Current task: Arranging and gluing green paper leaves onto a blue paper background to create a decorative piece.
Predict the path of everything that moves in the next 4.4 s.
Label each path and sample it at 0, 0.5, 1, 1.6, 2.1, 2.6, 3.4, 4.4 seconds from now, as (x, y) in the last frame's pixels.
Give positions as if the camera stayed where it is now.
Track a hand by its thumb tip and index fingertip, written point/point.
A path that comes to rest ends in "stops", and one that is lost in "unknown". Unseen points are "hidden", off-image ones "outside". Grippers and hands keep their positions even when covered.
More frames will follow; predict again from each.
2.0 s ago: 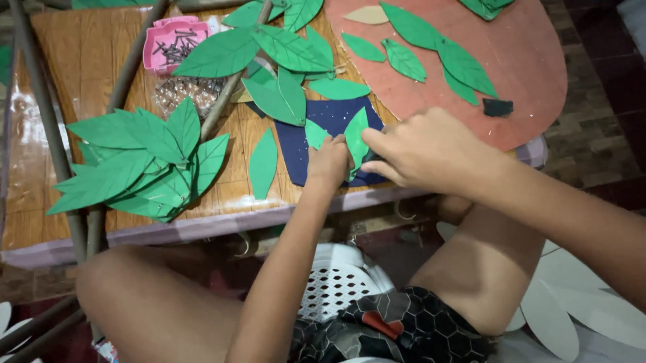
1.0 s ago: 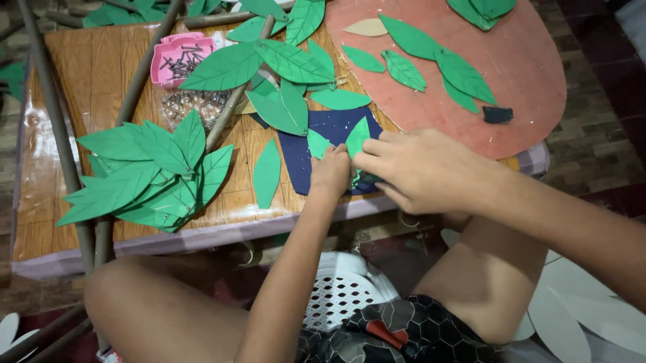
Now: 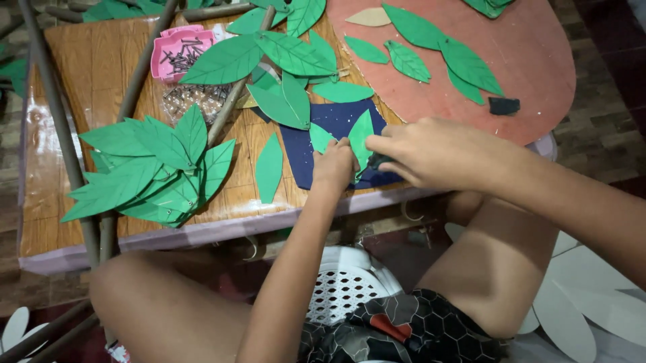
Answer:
right hand: (383, 170)/(380, 155) (389, 172)/(386, 157) (383, 179)/(380, 165) (390, 166)/(379, 153) (384, 166)/(380, 152) (377, 179)/(382, 163) (374, 170)/(382, 154) (374, 172)/(367, 141)

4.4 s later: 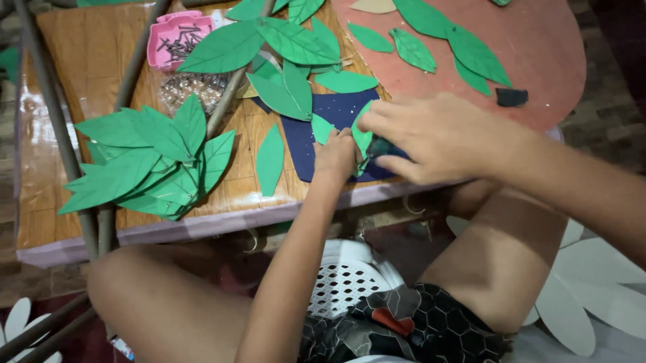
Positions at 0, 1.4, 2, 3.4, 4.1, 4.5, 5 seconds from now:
right hand: (379, 165)/(371, 133) (380, 170)/(382, 149) (381, 165)/(375, 140) (389, 171)/(386, 157) (385, 167)/(384, 151) (365, 151)/(369, 149) (385, 110)/(383, 165)

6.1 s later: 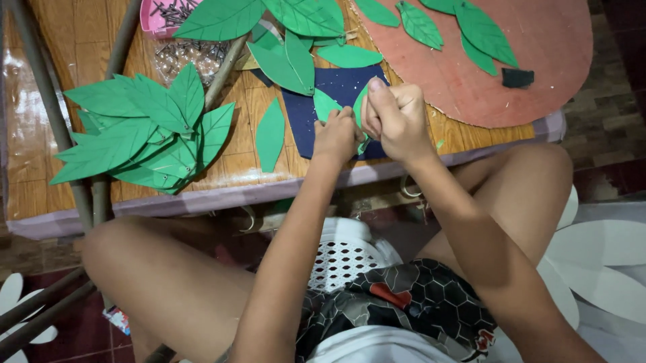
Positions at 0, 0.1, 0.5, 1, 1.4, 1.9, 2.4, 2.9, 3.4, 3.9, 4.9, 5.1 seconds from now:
dark green-handled screwdriver: (367, 139) (367, 140) (375, 139) (399, 97) (394, 115) (388, 130) (394, 124) (392, 126) (395, 130) (392, 133) (388, 130) (385, 130)
right hand: (366, 77)/(377, 135) (369, 77)/(378, 135) (387, 81)/(390, 138) (399, 111)/(394, 89) (380, 123)/(411, 108) (385, 142)/(400, 123) (419, 129)/(401, 118) (401, 140)/(398, 114) (388, 146)/(409, 121) (390, 155)/(399, 119) (397, 140)/(397, 118) (404, 134)/(390, 118)

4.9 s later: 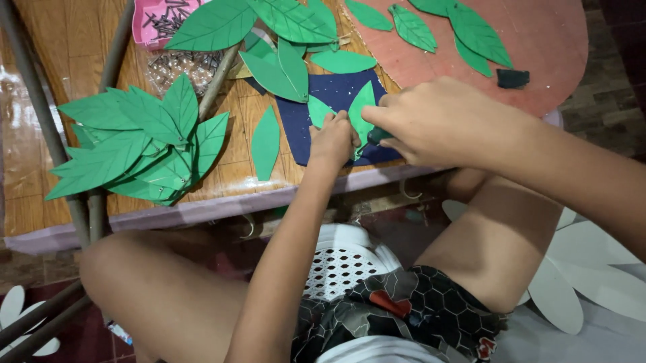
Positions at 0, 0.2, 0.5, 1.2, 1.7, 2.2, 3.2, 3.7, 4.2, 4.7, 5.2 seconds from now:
dark green-handled screwdriver: (378, 135) (375, 136) (380, 139) (377, 138) (374, 145) (372, 147) (387, 128) (379, 140) (377, 140) (377, 131) (369, 142)
right hand: (388, 145)/(387, 123) (394, 139)/(380, 124) (376, 156)/(385, 121) (373, 154)/(394, 124) (397, 147)/(373, 133) (367, 164)/(387, 127) (408, 129)/(401, 123) (384, 152)/(395, 129) (384, 146)/(391, 132) (380, 139)/(384, 127) (378, 120)/(379, 122)

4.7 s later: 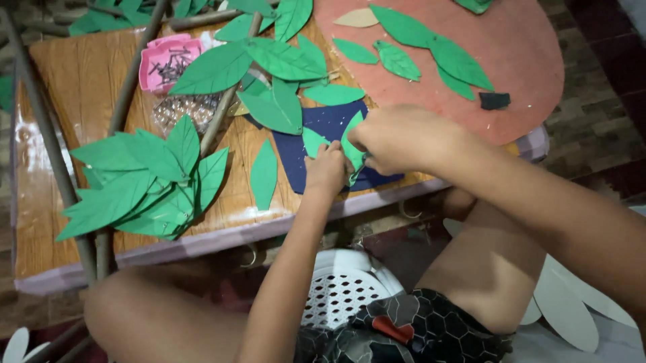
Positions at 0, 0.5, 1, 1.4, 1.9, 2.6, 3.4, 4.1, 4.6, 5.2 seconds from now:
dark green-handled screwdriver: (365, 158) (358, 169) hidden hidden hidden hidden (357, 160) (376, 163) (365, 138) (364, 150)
left hand: (345, 172)/(348, 173) (345, 173)/(349, 176) (340, 172)/(347, 177) (342, 170)/(346, 175) (339, 170)/(344, 175) (341, 163)/(343, 157) (344, 176)/(348, 172) (345, 172)/(348, 173) (345, 174)/(348, 174) (345, 166)/(349, 166)
right hand: (369, 166)/(372, 155) (366, 148)/(366, 151) (372, 152)/(367, 152) (380, 155)/(374, 161) (388, 156)/(379, 162) (356, 153)/(358, 145) (369, 169)/(359, 148) (381, 182)/(379, 150) (358, 158)/(366, 131) (364, 160)/(355, 135)

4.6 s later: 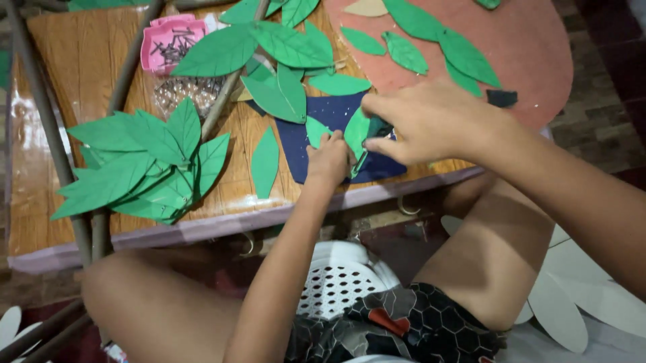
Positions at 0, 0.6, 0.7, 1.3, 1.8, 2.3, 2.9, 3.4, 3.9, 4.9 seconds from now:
dark green-handled screwdriver: (376, 128) (375, 141) (375, 138) (381, 151) (381, 140) (380, 137) (374, 138) (372, 148) (374, 144) (375, 164)
right hand: (368, 148)/(377, 121) (374, 150)/(366, 124) (370, 152)/(378, 124) (381, 161)/(379, 147) (378, 155)/(376, 132) (377, 155)/(369, 121) (366, 147)/(372, 121) (385, 157)/(372, 138) (367, 157)/(370, 126) (381, 178)/(378, 159)

